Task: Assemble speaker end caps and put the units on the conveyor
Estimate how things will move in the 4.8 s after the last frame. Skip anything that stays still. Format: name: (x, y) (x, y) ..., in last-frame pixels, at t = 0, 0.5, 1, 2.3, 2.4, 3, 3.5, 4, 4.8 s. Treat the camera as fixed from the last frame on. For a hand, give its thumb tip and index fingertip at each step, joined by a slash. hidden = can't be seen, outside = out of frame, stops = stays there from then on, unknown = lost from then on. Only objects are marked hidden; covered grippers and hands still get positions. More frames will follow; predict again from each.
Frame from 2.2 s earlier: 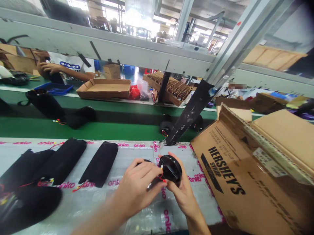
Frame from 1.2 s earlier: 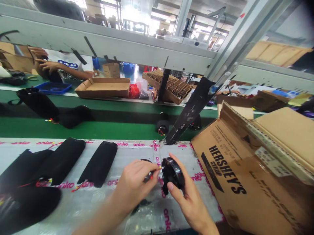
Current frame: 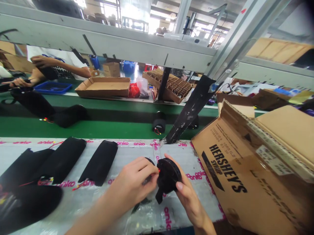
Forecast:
black round end cap with strap: (168, 175) (168, 176) (147, 173) (138, 170) (139, 170) (139, 170) (138, 169) (138, 170) (141, 170)
black fabric speaker body: (147, 170) (147, 170) (138, 175) stops
left hand: (156, 172)/(160, 176) (150, 170)/(152, 174) (143, 177)/(153, 167) (130, 165)/(135, 166) (132, 165)/(138, 162) (135, 166)/(140, 161) (134, 164)/(140, 162) (133, 168)/(138, 165) (138, 160)/(146, 160)
right hand: (177, 180)/(168, 158) (168, 191)/(165, 157) (152, 187)/(156, 159) (166, 179)/(158, 164) (160, 183)/(157, 167) (162, 170)/(157, 167) (157, 170)/(155, 169) (156, 175)/(155, 170) (156, 173)/(155, 166)

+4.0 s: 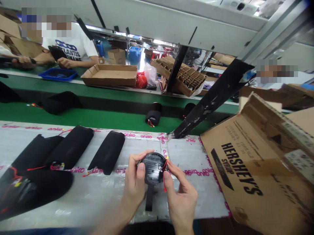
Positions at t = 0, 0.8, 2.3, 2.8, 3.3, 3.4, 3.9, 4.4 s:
black round end cap with strap: hidden (160, 172) (150, 171) (170, 115) (149, 93) (146, 90) (141, 89) (141, 89)
black fabric speaker body: (151, 173) (154, 174) (142, 173) (160, 124) (147, 102) (145, 99) (140, 102) (140, 102)
black fabric speaker body: (154, 114) (154, 114) (154, 114) (135, 107) (129, 181) (132, 179) (141, 183) (151, 176)
left hand: (142, 162)/(147, 159) (147, 154)/(155, 154) (147, 133)/(146, 121) (140, 112)/(132, 100) (130, 197)/(135, 155) (135, 201)/(132, 155) (146, 198)/(148, 161) (152, 177)/(152, 156)
right hand: (166, 170)/(164, 165) (166, 168)/(164, 161) (157, 184)/(162, 160) (155, 131)/(163, 121) unknown

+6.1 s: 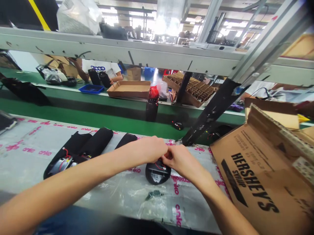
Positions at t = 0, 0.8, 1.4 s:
black fabric speaker body: (158, 171) (157, 170) (165, 175)
right hand: (164, 156)/(166, 162) (163, 168)/(164, 168) (164, 172)/(163, 170)

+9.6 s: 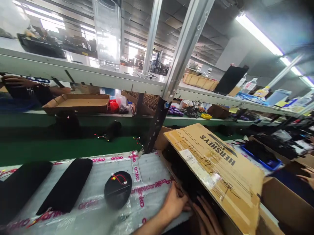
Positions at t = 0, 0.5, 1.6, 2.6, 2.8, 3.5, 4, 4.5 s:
black fabric speaker body: (118, 190) (118, 190) (118, 190) (118, 190) (118, 190) (118, 190) (119, 197) (118, 197)
Hershey's cardboard box: (209, 173) (203, 173) (212, 170) (198, 164) stops
black round end cap with strap: hidden hidden hidden (197, 197) (190, 190) (136, 188) (140, 192) (139, 173)
left hand: (189, 196)/(181, 189) (170, 220)/(169, 207) (181, 133)/(179, 127) unknown
right hand: (199, 217)/(192, 204) (186, 223)/(180, 208) (187, 212)/(180, 202) (194, 196)/(193, 186) (187, 187)/(187, 178) (151, 200)/(127, 186) (150, 200)/(132, 180) (145, 176)/(134, 165)

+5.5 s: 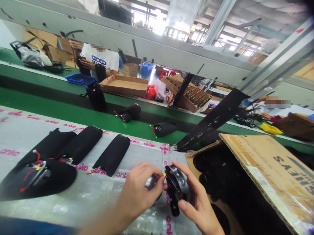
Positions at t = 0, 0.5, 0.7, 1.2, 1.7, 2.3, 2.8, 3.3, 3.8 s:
black round end cap with strap: (177, 183) (178, 183) (178, 181) (178, 180) (177, 179) (174, 180) (173, 181) (172, 185) (168, 189)
left hand: (160, 176)/(163, 181) (162, 178)/(162, 186) (162, 176)/(164, 182) (163, 177)/(162, 183) (162, 176)/(163, 185) (159, 176)/(164, 179) (159, 177)/(164, 183) (154, 177)/(157, 182) (151, 180)/(154, 183)
right hand: (180, 202)/(175, 164) (180, 201)/(171, 167) (180, 187)/(172, 161) (183, 192)/(173, 164) (180, 184)/(172, 163) (183, 180)/(168, 165) (179, 186)/(171, 166) (178, 203)/(167, 163) (162, 212)/(165, 165)

